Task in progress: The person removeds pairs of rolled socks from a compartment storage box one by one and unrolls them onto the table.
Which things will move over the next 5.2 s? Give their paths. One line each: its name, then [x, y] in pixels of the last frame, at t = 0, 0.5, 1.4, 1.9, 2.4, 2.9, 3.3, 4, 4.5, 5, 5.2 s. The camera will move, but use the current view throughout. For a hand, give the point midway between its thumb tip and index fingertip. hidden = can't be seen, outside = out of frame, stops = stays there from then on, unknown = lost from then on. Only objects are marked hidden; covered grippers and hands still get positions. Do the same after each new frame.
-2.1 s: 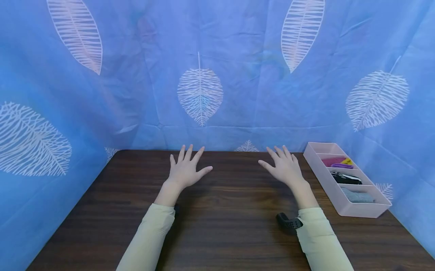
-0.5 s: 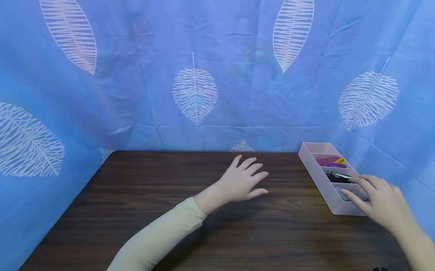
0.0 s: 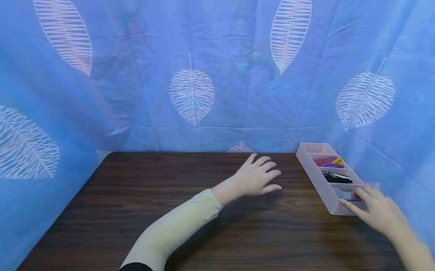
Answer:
gray sock with blue label: [343, 194] [343, 194] [343, 194] [347, 195] [348, 194] [349, 194] [350, 194] [353, 190] [351, 180] [332, 167] [326, 166]
gray sock with blue label: [343, 194] [343, 194] [343, 194] [347, 195] [348, 194] [349, 194] [350, 194] [353, 190] [351, 180] [332, 167] [326, 166]
left hand: [285, 180] [312, 183] [345, 192] [349, 193] [346, 193] [345, 193] [347, 194] [348, 195] [347, 188] [327, 176] [322, 174]

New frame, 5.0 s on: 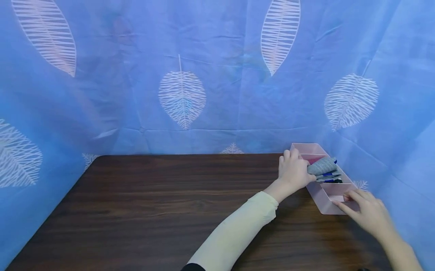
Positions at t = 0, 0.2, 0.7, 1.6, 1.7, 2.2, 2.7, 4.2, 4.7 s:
gray sock with blue label: [322, 168] [317, 167] [296, 168] [247, 175] [242, 178] [227, 186] [214, 186] [216, 195] [217, 195]
gray sock with blue label: [322, 168] [317, 167] [296, 168] [247, 175] [242, 178] [227, 186] [214, 186] [216, 195] [217, 195]
left hand: [317, 177] [312, 174] [290, 169] [242, 178] [238, 180] [224, 190] [211, 188] [213, 194] [214, 194]
right hand: [344, 203] [345, 203] [344, 202] [343, 203] [344, 203] [344, 203] [343, 202] [260, 193] [235, 201]

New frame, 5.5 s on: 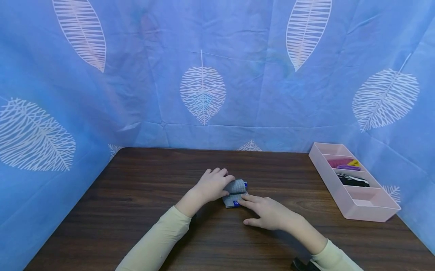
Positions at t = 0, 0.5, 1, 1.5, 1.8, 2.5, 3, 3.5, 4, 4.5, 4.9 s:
left hand: [237, 187] [240, 187] [241, 180] [240, 176] [240, 176] [239, 178] [241, 175] [245, 168] [245, 167] [244, 160] [244, 162]
right hand: [246, 211] [247, 214] [247, 215] [248, 217] [249, 220] stops

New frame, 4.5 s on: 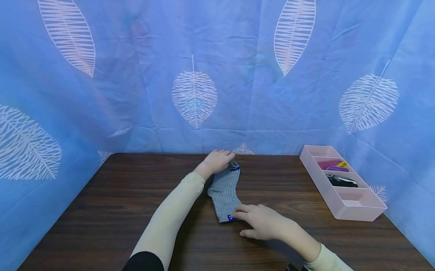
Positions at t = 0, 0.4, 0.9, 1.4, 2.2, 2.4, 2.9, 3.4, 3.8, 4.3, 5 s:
gray sock with blue label: [224, 190] [224, 190] [224, 190] [230, 193] [221, 195] [220, 198] [216, 199] [202, 199] [185, 200] [171, 197] [152, 189]
gray sock with blue label: [224, 190] [224, 190] [224, 190] [230, 193] [221, 195] [220, 198] [216, 199] [202, 199] [185, 200] [171, 197] [152, 189]
left hand: [236, 163] [236, 165] [235, 170] [223, 175] [201, 203] [199, 213] [199, 230] [188, 236] [174, 238] [162, 233] [143, 218]
right hand: [240, 224] [241, 225] [242, 224] [249, 213] [248, 195] [245, 193] [235, 187] [215, 183] [198, 184] [183, 179] [167, 174]

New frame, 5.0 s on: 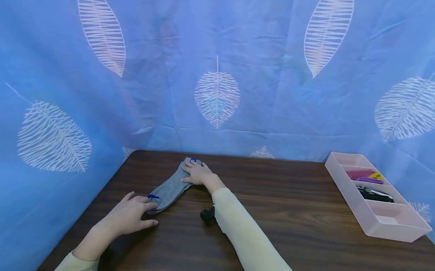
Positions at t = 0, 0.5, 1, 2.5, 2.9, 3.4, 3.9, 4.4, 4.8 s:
gray sock with blue label: [171, 188] [175, 186] [167, 186] [142, 187] stops
gray sock with blue label: [171, 188] [173, 187] [165, 186] [140, 184] [138, 183] hidden hidden hidden hidden
left hand: [163, 217] [165, 212] [164, 216] [137, 206] [132, 206] [131, 206] [130, 207] [133, 205] [133, 203]
right hand: [186, 174] [192, 179] [183, 176] [157, 176] [163, 167] [162, 166] stops

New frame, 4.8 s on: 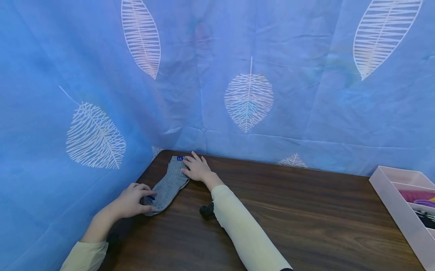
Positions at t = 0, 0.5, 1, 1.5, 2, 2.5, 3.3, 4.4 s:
gray sock with blue label: [169, 186] [171, 182] [184, 178] [197, 183] [202, 192] [201, 194] [199, 194] [206, 190]
left hand: [161, 203] [162, 196] [173, 197] [184, 206] [188, 215] [187, 220] [190, 228] [200, 207]
right hand: [186, 165] [190, 159] [197, 155] [210, 157] [215, 165] [213, 169] [209, 176] [241, 191]

